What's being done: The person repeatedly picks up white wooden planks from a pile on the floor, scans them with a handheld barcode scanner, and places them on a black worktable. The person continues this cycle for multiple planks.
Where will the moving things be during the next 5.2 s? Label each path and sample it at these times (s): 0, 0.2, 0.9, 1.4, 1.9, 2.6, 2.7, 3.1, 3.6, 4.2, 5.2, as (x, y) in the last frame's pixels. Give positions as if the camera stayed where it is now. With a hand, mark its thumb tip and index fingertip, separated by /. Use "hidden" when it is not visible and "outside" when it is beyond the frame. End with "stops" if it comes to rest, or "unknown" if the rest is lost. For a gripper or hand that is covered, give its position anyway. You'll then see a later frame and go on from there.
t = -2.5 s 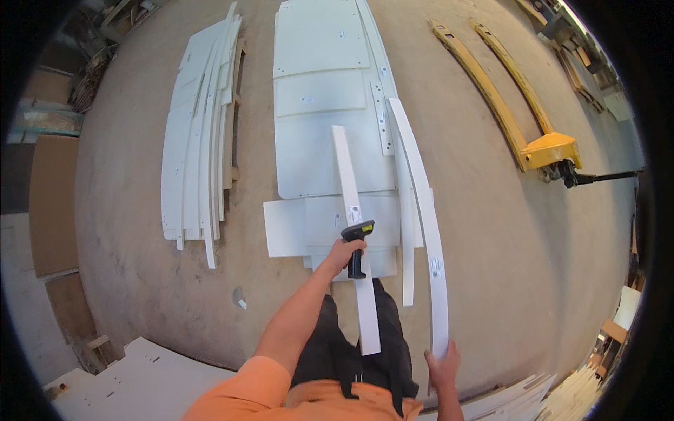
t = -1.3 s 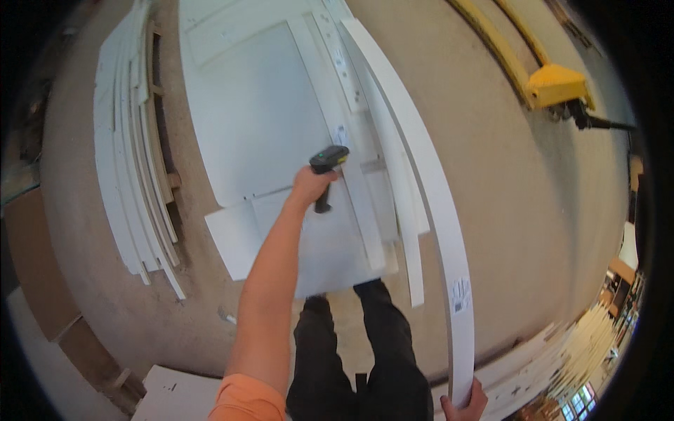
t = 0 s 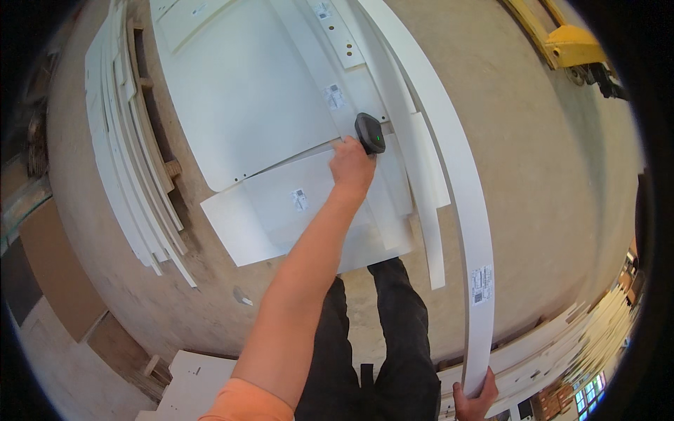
black handheld barcode scanner: (369, 134) (368, 156) (240, 310) (302, 332) (172, 333) (155, 361) (155, 358) (155, 356) (170, 344) outside outside
medium white plank with label: (340, 114) (343, 131) (253, 290) (271, 321) (145, 293) (97, 276) (99, 272) (102, 231) hidden hidden hidden
long white plank with label: (467, 189) (445, 200) (355, 160) (365, 161) (365, 161) (365, 161) (365, 161) (365, 161) (365, 161) hidden hidden
left hand: (372, 158)/(355, 151) (371, 171)/(354, 167) (262, 328)/(256, 323) (301, 350)/(289, 337) (179, 346)/(182, 340) (158, 367)/(162, 367) (160, 366)/(164, 366) (160, 364)/(164, 364) (176, 355)/(176, 344) outside outside
right hand: (454, 387)/(482, 367) (451, 392)/(477, 373) (391, 269)/(404, 259) outside/(321, 406) (213, 389)/(223, 379) (114, 325)/(119, 323) (116, 321)/(122, 319) (141, 313)/(149, 302) (285, 408)/(293, 404) outside outside

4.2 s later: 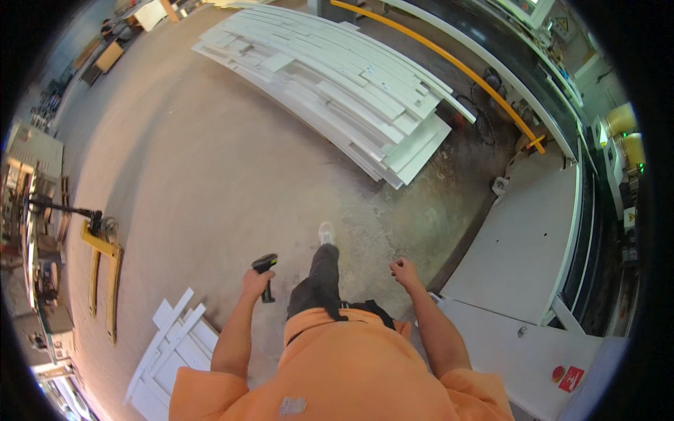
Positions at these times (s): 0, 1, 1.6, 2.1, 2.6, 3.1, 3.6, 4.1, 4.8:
black handheld barcode scanner: (264, 265) (329, 184) (369, 173) (368, 197) (375, 114) (370, 108) (396, 94) (436, 74) (451, 68)
short white plank with label: hidden (381, 92) (381, 91) (381, 91) (373, 101) (373, 100) (383, 80) (421, 64) (435, 58)
medium white plank with label: hidden (369, 77) (369, 77) (369, 77) (369, 77) (367, 78) (379, 88) (414, 77) (422, 76)
left hand: (273, 275)/(265, 280) (342, 188)/(337, 196) (382, 175)/(378, 184) (381, 201)/(376, 208) (388, 115)/(382, 118) (381, 110)/(375, 110) (404, 97)/(397, 97) (441, 79)/(430, 75) (455, 73)/(445, 70)
right hand: (390, 263)/(393, 264) (411, 119)/(414, 109) (403, 118)/(406, 111) (404, 121)/(406, 115) (406, 130)/(405, 126) (397, 108)/(395, 93) (412, 110)/(415, 103) (467, 102)/(468, 93) (478, 104)/(480, 94)

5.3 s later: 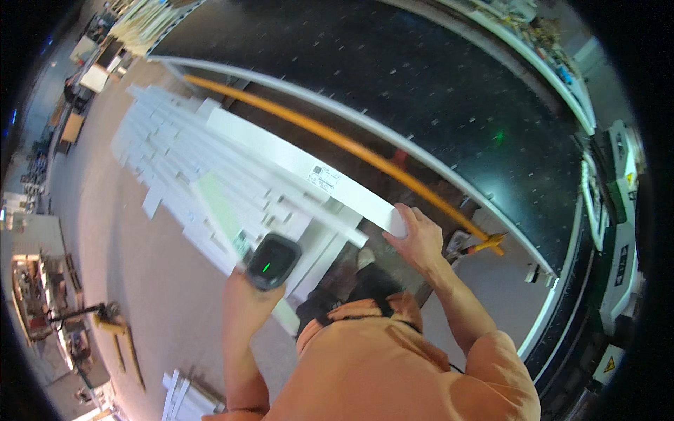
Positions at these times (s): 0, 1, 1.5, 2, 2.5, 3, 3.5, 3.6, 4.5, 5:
black handheld barcode scanner: (272, 262) (343, 124) (377, 76) (379, 68) (399, 80) (391, 78) (386, 76) (393, 78) (383, 83) (342, 235)
short white plank with label: (243, 250) (370, 142) (399, 88) (405, 88) (421, 103) (411, 103) (406, 101) (413, 102) (406, 107) (373, 240)
medium white plank with label: (309, 168) (476, 136) (476, 136) (476, 136) (515, 132) (550, 109) (559, 113) (561, 112) (556, 106) (581, 134)
white plank with drilled holes: hidden (561, 90) (522, 62) (506, 105) (504, 126) (504, 126) (504, 126) (504, 126) (504, 126) (492, 140)
left hand: (279, 284)/(268, 271) (359, 132)/(348, 125) (393, 83)/(385, 82) (392, 75)/(386, 77) (405, 83)/(408, 92) (399, 84)/(398, 88) (394, 82)/(394, 87) (398, 82)/(401, 88) (388, 88)/(394, 96) (355, 236)/(359, 237)
right hand: (391, 233)/(401, 206) (520, 142)/(526, 128) (500, 64)/(507, 55) (504, 92)/(508, 81) (522, 120)/(520, 106) (550, 109)/(546, 102) (563, 122)/(564, 118) (564, 122)/(567, 122) (554, 115)/(553, 114) (527, 194)/(536, 181)

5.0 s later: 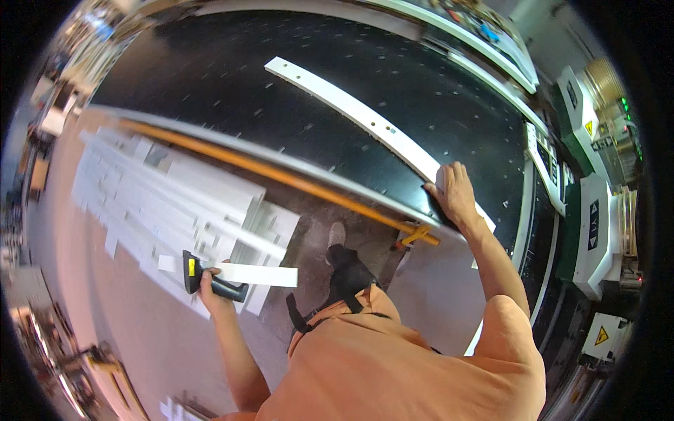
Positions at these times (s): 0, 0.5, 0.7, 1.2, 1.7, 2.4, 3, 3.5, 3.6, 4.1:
black handheld barcode scanner: (194, 273) outside outside outside outside outside outside outside outside outside
short white plank with label: (226, 273) outside outside outside outside outside outside outside outside outside
white plank with drilled holes: (381, 128) (183, 366) (181, 392) outside (198, 413) outside outside stops
left hand: (205, 272)/(214, 271) outside outside outside outside outside outside outside outside outside
right hand: (430, 187)/(443, 168) (221, 406)/(194, 412) (190, 420)/outside outside outside outside outside outside outside outside

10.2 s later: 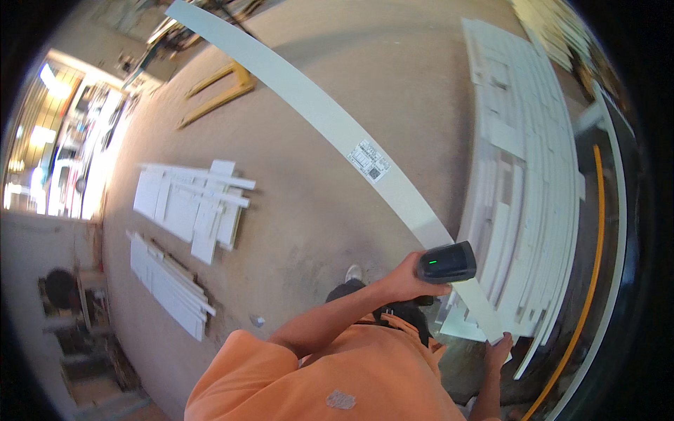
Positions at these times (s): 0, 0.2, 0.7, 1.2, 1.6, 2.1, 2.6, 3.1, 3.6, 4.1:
black handheld barcode scanner: (445, 263) (355, 266) (215, 275) (190, 223) (169, 261) (183, 260) (218, 294) (245, 248) (317, 226) (356, 207)
very long white plank with label: (384, 181) (318, 191) (223, 241) (198, 182) (186, 159) (203, 168) (203, 168) hidden hidden hidden
left hand: (447, 290)/(450, 272) (363, 290)/(363, 275) (220, 273)/(227, 278) (193, 225)/(198, 226) (172, 256)/(176, 257) (186, 259)/(190, 261) (220, 299)/(219, 299) (245, 259)/(242, 255) (311, 239)/(305, 233) (348, 217)/(341, 212)
right hand: (490, 342)/(504, 334) (478, 346)/(489, 335) (378, 345)/(386, 325) (225, 226)/(232, 214) (195, 174)/(199, 163) (204, 206)/(206, 198) (324, 279)/(333, 279) (330, 311)/(338, 312) (347, 358)/(349, 362) (388, 330)/(392, 335)

